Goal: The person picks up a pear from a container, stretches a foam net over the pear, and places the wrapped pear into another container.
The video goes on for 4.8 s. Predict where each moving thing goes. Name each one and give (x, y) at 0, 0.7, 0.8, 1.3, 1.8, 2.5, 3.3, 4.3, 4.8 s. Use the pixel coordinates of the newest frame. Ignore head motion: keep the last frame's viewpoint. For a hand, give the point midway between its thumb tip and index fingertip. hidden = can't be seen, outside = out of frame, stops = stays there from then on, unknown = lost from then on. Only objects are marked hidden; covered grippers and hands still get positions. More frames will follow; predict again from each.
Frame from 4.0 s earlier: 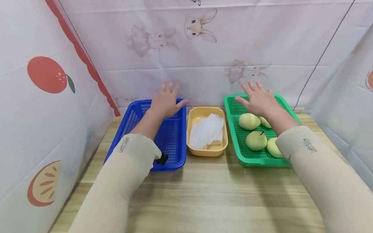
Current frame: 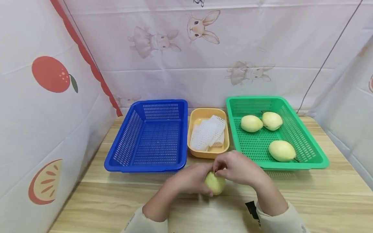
yellow-green pear: (215, 183) (207, 187) (207, 188) (207, 186) (205, 189) stops
white foam net: (205, 135) (205, 135) (205, 135) (205, 135) (208, 133) (213, 152) (212, 161) (211, 168) (213, 180)
left hand: (213, 183) (207, 188) (206, 189) (208, 187) (209, 177) (201, 155) (204, 160) (202, 166) (205, 177)
right hand: (213, 173) (195, 145) (194, 144) (200, 142) (215, 140) (218, 156) (211, 163) (220, 172) (216, 179)

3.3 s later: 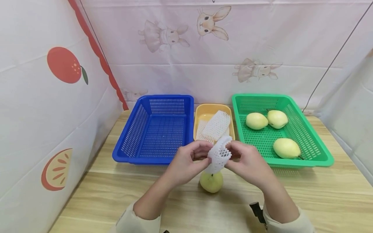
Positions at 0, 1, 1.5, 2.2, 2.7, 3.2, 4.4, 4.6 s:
yellow-green pear: (211, 181) (211, 181) (211, 181) (212, 181) (213, 181) (217, 172) (209, 143) (210, 140)
white foam net: (219, 155) (217, 162) (219, 174) (213, 173) (213, 176) (219, 167) (210, 137) (210, 137)
left hand: (210, 154) (209, 159) (210, 171) (209, 175) (205, 182) (211, 170) (202, 143) (205, 144)
right hand: (217, 157) (226, 167) (222, 174) (218, 179) (220, 185) (221, 178) (211, 149) (212, 147)

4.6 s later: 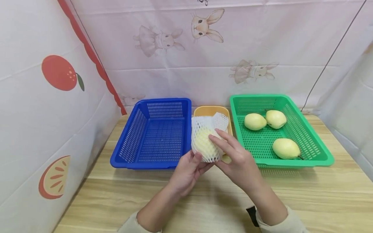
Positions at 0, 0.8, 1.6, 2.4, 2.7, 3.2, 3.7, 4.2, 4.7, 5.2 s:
yellow-green pear: (206, 143) (192, 141) (147, 143) (146, 154) stops
yellow-green pear: (286, 149) (286, 149) (286, 149) (284, 149) (282, 149) (284, 142) (250, 141) (220, 172) (213, 179) (210, 181)
white foam net: (206, 140) (192, 138) (150, 142) (150, 153) (144, 154) stops
left hand: (202, 146) (190, 139) (145, 143) (152, 137) (170, 139) (182, 144) (202, 157) (219, 167) (216, 177) (211, 179)
right hand: (209, 149) (199, 154) (282, 133) (281, 147) (280, 147) (277, 139) (244, 143) (214, 173) (209, 179) (205, 156)

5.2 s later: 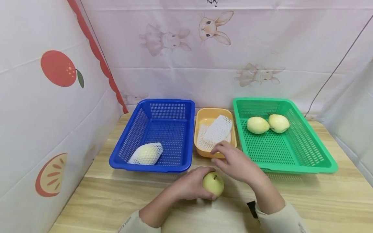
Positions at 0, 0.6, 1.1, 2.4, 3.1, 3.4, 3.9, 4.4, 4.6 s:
white foam net: (218, 129) (218, 129) (220, 135) (214, 158) (217, 165) (219, 164) (222, 170) (221, 169) (221, 174)
left hand: (213, 183) (212, 183) (213, 177) (207, 160) (207, 162) (208, 164) (209, 169) (209, 168) (212, 170)
right hand: (208, 159) (209, 146) (224, 138) (217, 161) (222, 162) (228, 167) (227, 169) (227, 170) (222, 173)

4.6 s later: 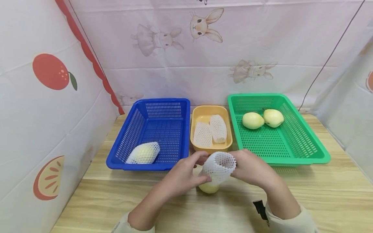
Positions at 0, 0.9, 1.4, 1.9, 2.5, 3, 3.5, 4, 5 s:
yellow-green pear: (209, 183) (209, 182) (210, 181) (214, 160) (208, 149) (206, 148) (187, 142) (167, 141) (168, 154)
white foam net: (217, 170) (211, 175) (211, 177) (214, 154) (207, 143) (205, 144) (187, 141) (168, 139) (171, 153)
left hand: (208, 167) (207, 178) (206, 183) (208, 160) (206, 154) (199, 145) (183, 137) (166, 139) (167, 150)
right hand: (218, 169) (216, 182) (218, 186) (217, 160) (210, 151) (212, 149) (201, 156) (226, 141) (252, 115)

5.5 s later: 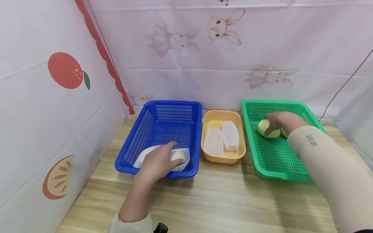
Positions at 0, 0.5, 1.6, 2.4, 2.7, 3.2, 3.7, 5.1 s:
yellow-green pear: (269, 129) (268, 135) (237, 188) (225, 195) stops
white foam net: (230, 135) (230, 135) (230, 135) (230, 135) (230, 135) (232, 136) (245, 150) (239, 173)
left hand: (178, 152) (184, 148) (229, 179) (224, 192) (223, 194) (224, 193) (219, 189) (227, 174)
right hand: (262, 126) (260, 132) (230, 188) (221, 168) (230, 156) (232, 140) (254, 147) (245, 161)

